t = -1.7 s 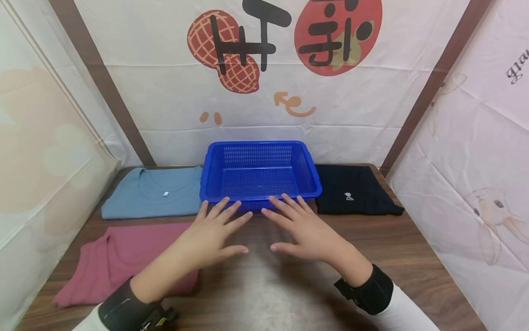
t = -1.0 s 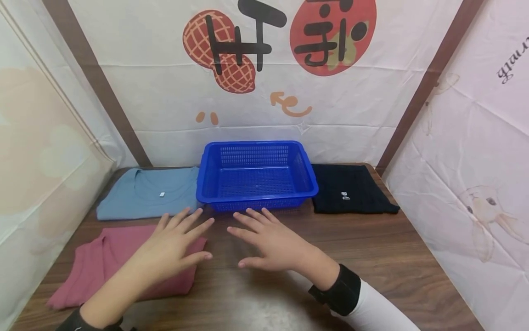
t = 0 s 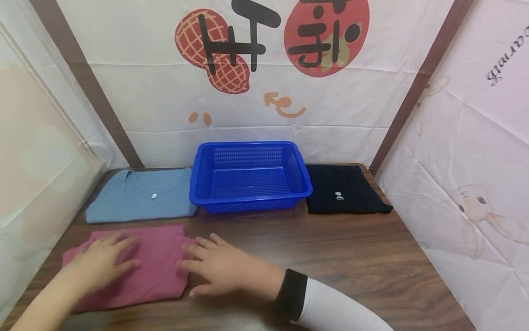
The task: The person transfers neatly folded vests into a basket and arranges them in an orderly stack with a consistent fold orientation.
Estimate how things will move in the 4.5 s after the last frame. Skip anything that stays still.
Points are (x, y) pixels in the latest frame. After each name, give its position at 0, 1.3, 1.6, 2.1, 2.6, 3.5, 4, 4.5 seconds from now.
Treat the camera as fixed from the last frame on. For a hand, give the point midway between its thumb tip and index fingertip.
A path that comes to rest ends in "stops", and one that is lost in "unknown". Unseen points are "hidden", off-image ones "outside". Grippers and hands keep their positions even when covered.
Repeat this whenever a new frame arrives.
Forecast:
pink folded vest: (122, 266) (125, 267) (131, 266) (143, 263) (154, 260) (167, 258) (178, 256) (191, 254)
left hand: (129, 250) (116, 258) (123, 255) (135, 252) (145, 251) (152, 253) (161, 252) (173, 249)
right hand: (172, 279) (158, 289) (164, 285) (175, 278) (185, 274) (199, 270) (209, 267) (220, 263)

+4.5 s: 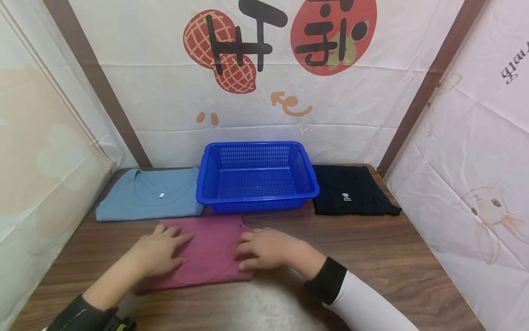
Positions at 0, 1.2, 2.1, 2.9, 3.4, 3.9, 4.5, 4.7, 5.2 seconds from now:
pink folded vest: (197, 252) (224, 245) (243, 243) (252, 241) (257, 239) (261, 237) (266, 240) stops
left hand: (180, 247) (204, 240) (218, 238) (229, 237) (235, 236) (238, 236) (242, 237) stops
right hand: (226, 262) (249, 254) (263, 251) (273, 250) (279, 248) (283, 247) (287, 250) stops

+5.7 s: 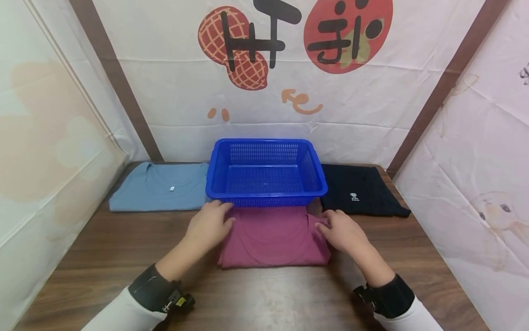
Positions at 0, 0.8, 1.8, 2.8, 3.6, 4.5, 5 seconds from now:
left hand: (223, 213) (222, 231) (222, 230) (222, 227) (221, 224) (218, 220) (218, 217)
right hand: (308, 221) (300, 234) (298, 232) (301, 231) (305, 228) (307, 223) (308, 219)

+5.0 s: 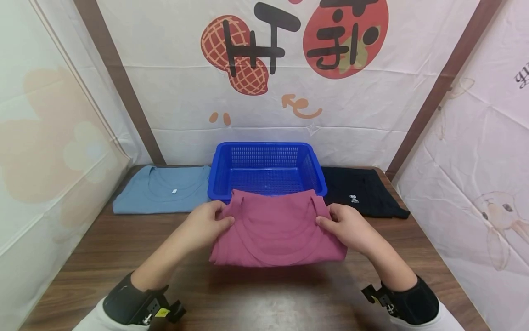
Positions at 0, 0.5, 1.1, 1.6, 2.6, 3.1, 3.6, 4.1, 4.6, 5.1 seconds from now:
pink folded vest: (276, 229) (276, 221) (275, 210) (274, 202) (272, 191) (271, 184) (271, 179) (270, 172) (271, 167) (270, 164)
left hand: (220, 218) (220, 210) (221, 200) (221, 190) (220, 180) (221, 174) (221, 170) (221, 164) (223, 159) (223, 156)
right hand: (308, 221) (308, 213) (305, 204) (303, 196) (300, 186) (298, 179) (297, 174) (294, 169) (294, 164) (295, 161)

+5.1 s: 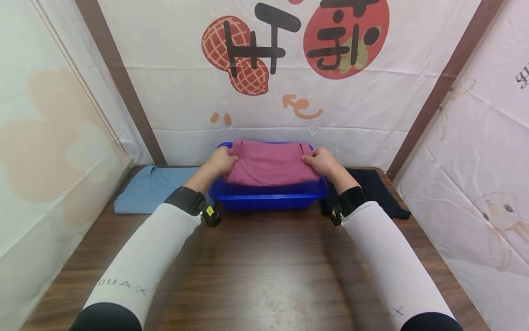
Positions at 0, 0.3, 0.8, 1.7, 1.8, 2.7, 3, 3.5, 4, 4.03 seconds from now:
pink folded vest: (271, 165) (271, 162) (270, 164) (269, 169) (268, 170) (267, 175) stops
left hand: (224, 156) (223, 157) (224, 158) (224, 158) (224, 158) (227, 165) stops
right hand: (296, 162) (295, 161) (295, 162) (290, 165) (289, 165) (285, 169) (285, 170) stops

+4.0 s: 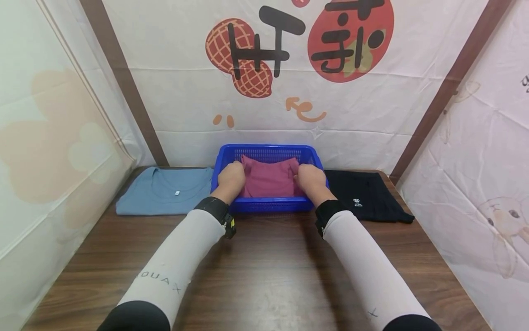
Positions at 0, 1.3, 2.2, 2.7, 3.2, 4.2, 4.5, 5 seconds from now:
left hand: (228, 168) (229, 172) (230, 178) (230, 177) (226, 167) (228, 166) (231, 170) (238, 173)

